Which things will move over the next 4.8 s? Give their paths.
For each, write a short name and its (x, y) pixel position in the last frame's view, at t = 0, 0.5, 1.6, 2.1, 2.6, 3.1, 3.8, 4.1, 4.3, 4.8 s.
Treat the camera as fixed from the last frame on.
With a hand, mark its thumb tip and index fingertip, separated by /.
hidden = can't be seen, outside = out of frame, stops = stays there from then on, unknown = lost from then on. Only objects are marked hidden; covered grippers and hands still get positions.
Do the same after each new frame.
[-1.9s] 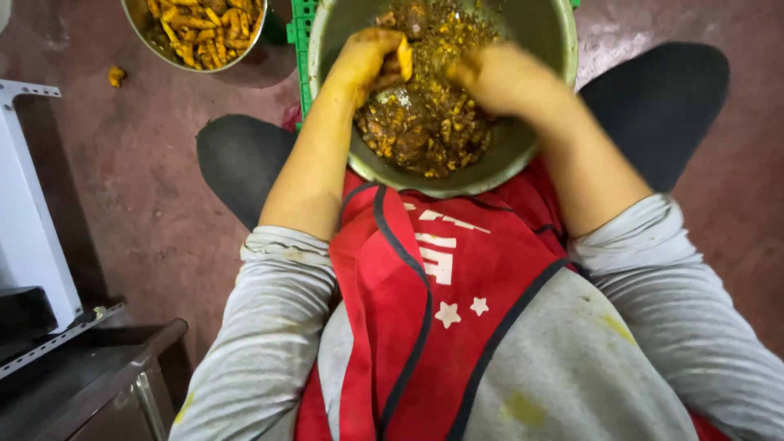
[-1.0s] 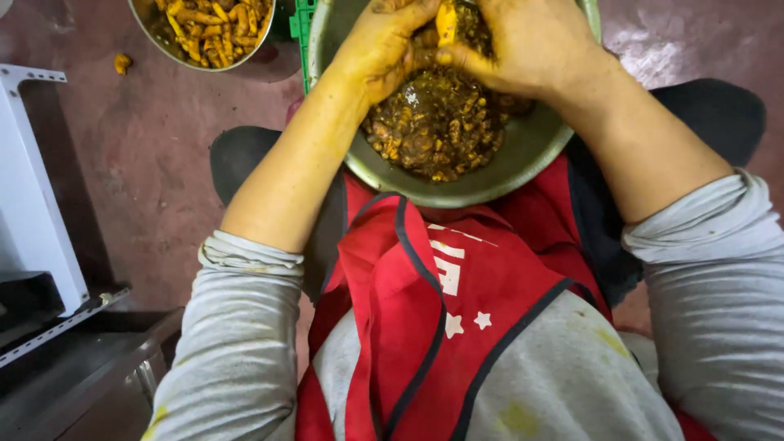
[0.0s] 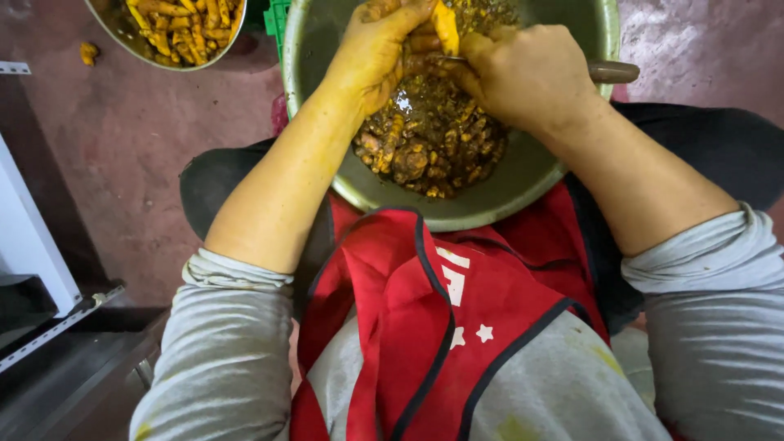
small knife with brown handle: (527, 65) (515, 68) (499, 36) (498, 56) (506, 47) (512, 62) (516, 63) (528, 78) (537, 78) (486, 39)
peeled yellow turmeric root: (446, 27) (440, 37) (435, 9) (430, 13) (437, 23) (431, 24) (428, 41) (386, 64) hidden hidden
left hand: (432, 7)/(435, 8) (432, 15)/(436, 21) outside outside outside outside/(427, 2) (436, 5)/(409, 11) (393, 45)/(390, 36) (331, 37)/(357, 25) (374, 77)/(394, 70)
right hand: (449, 63)/(480, 50) (437, 74)/(473, 57) (430, 52)/(464, 18) (429, 66)/(451, 39) (430, 78)/(473, 39) (434, 71)/(467, 46) (430, 75)/(471, 53) (438, 107)/(480, 80) (454, 96)/(491, 75) (465, 59)/(487, 33)

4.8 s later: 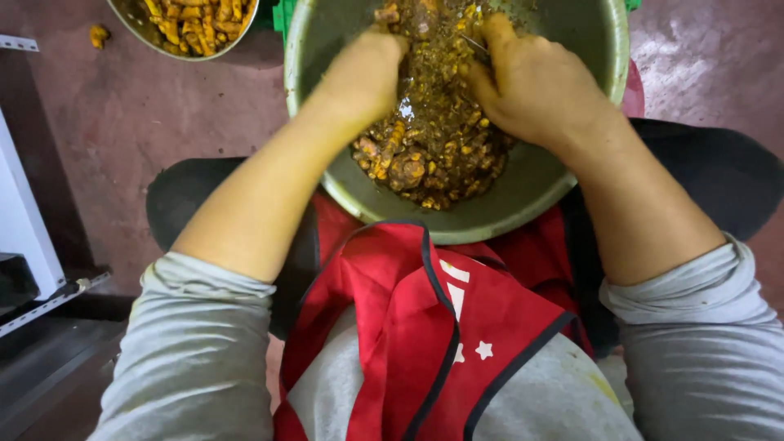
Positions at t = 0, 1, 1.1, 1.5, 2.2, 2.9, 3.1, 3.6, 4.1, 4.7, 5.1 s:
small knife with brown handle: (490, 55) (459, 83) (459, 81) (447, 80) (490, 36) (487, 54) (498, 30) (492, 29) (494, 31) (495, 26) (492, 32)
long ridged turmeric root: hidden hidden hidden (420, 94) (439, 40) (453, 28) (456, 44) (448, 39) (453, 50) (455, 42) (456, 38)
left hand: (375, 85)/(397, 80) (409, 61)/(411, 51) (408, 81)/(410, 37) (425, 104)/(417, 97) (434, 28)/outside (448, 37)/outside (450, 32)/outside (442, 25)/outside (450, 35)/(464, 7) (448, 30)/outside (447, 27)/outside
right hand: (468, 73)/(492, 50) (489, 107)/(444, 73) (473, 119)/(464, 65) (455, 112)/(445, 42) (460, 64)/(495, 44) (443, 84)/(476, 45) (435, 101)/(494, 31) (479, 44)/(487, 36) (438, 93)/(500, 35) (438, 90)/(498, 37) (434, 97)/(500, 33)

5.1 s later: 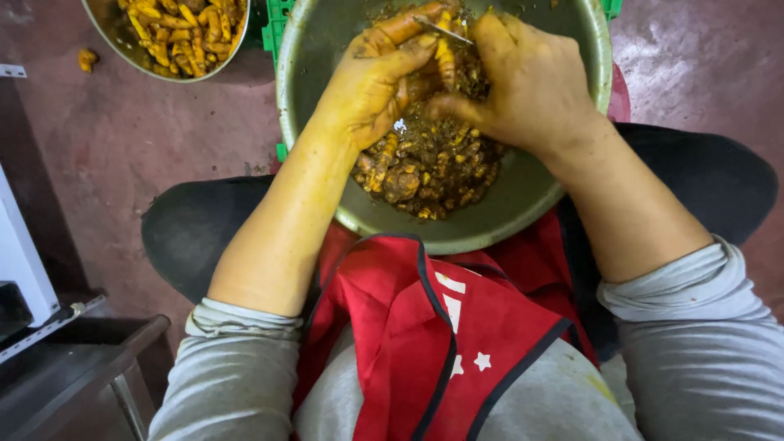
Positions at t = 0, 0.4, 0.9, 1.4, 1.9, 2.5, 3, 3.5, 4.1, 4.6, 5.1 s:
small knife with brown handle: (480, 48) (480, 54) (481, 41) (479, 44) (491, 72) (483, 57) (498, 88) (485, 65) (494, 86) (474, 47) (488, 56)
long ridged turmeric root: (446, 55) (445, 50) (438, 48) (442, 59) (436, 41) (439, 56) (431, 49) (432, 53) (432, 51) (433, 59) (435, 66)
left hand: (436, 45)/(444, 10) (436, 46)/(446, 7) (430, 37)/(435, 9) (434, 47)/(433, 32) (425, 44)/(426, 15) (433, 41)/(441, 19) (427, 38)/(430, 18) (424, 36)/(430, 23) (424, 32)/(430, 29) (427, 33)/(435, 27) (431, 41)/(438, 24)
right hand: (427, 112)/(489, 49) (432, 99)/(487, 50) (473, 58)/(470, 42) (429, 110)/(481, 36) (436, 99)/(483, 61) (433, 105)/(477, 45) (435, 101)/(479, 83) (422, 109)/(467, 58) (436, 94)/(477, 81) (438, 103)/(452, 51) (421, 116)/(465, 37)

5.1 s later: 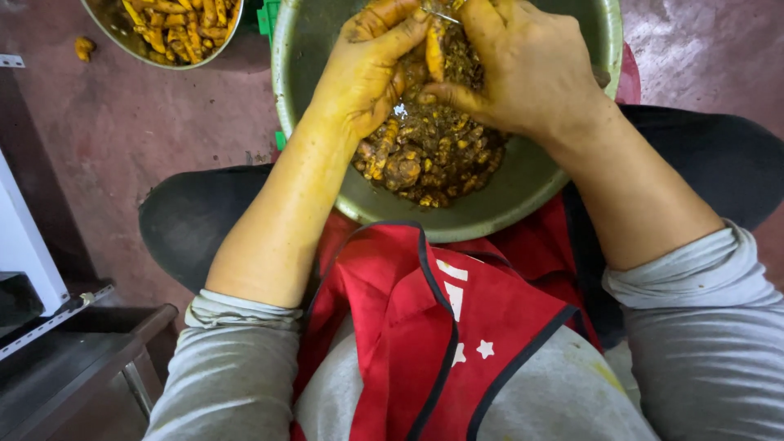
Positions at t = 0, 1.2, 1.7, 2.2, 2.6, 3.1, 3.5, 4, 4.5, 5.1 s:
small knife with brown handle: (490, 34) (475, 31) (472, 26) (460, 27) (464, 18) (459, 30) (497, 56) (461, 26) (464, 29) (469, 27)
long ridged turmeric root: (435, 47) (435, 41) (427, 32) (436, 29) (441, 35) (438, 38) (438, 26) (423, 35) stops
left hand: (430, 20)/(437, 1) (426, 13)/(439, 3) (418, 2)/(432, 7) (439, 45)/outside (445, 38)/(444, 11) (442, 39)/(442, 10) (444, 26)/outside (433, 27)/(433, 36) (430, 25)/(423, 24) (425, 18)/(427, 12)
right hand: (420, 100)/(465, 14) (435, 83)/(472, 38) (470, 29)/outside (449, 47)/(447, 12) (457, 36)/(455, 21) (454, 35)/(463, 39) (471, 3)/(467, 32) (456, 32)/(466, 45) (458, 35)/(460, 40) (460, 24)/(468, 46)

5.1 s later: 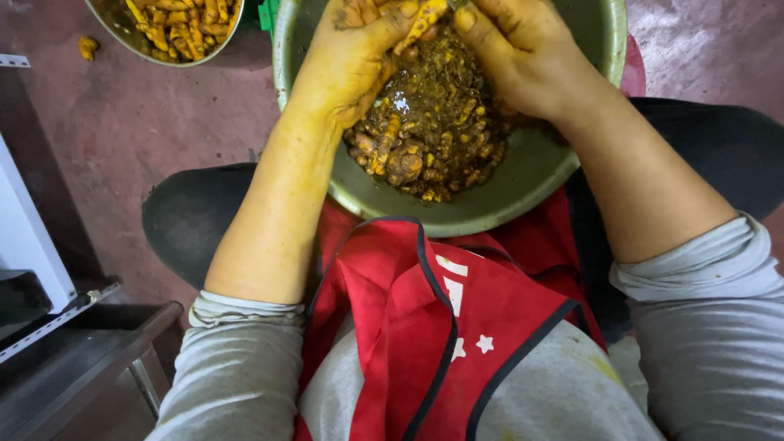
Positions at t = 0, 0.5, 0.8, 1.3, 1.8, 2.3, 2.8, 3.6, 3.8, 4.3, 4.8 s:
small knife with brown handle: (470, 17) (486, 55) (486, 57) (499, 81) (507, 76) (527, 27) (523, 30) (520, 50) (513, 50) (517, 51) hidden
long ridged turmeric root: (421, 23) (424, 21) (423, 21) (427, 21) (429, 24) (443, 38) (438, 43) stops
right hand: (461, 14)/(470, 36) (457, 22)/(438, 21) (458, 23)/(458, 45) (468, 3)/(485, 51) outside/(490, 57) (473, 5)/(496, 17) (420, 102)/(469, 6) (421, 97)/(469, 43) (417, 99)/(464, 32) (425, 87)/(469, 44) unknown

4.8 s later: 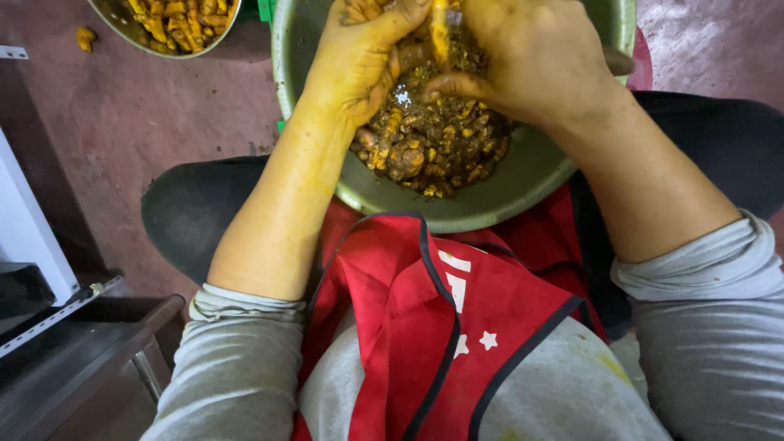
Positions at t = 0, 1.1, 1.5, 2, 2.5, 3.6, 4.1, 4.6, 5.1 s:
small knife with brown handle: hidden (523, 53) (528, 48) (528, 41) (527, 35) (528, 53) (526, 28) (527, 35) (527, 43)

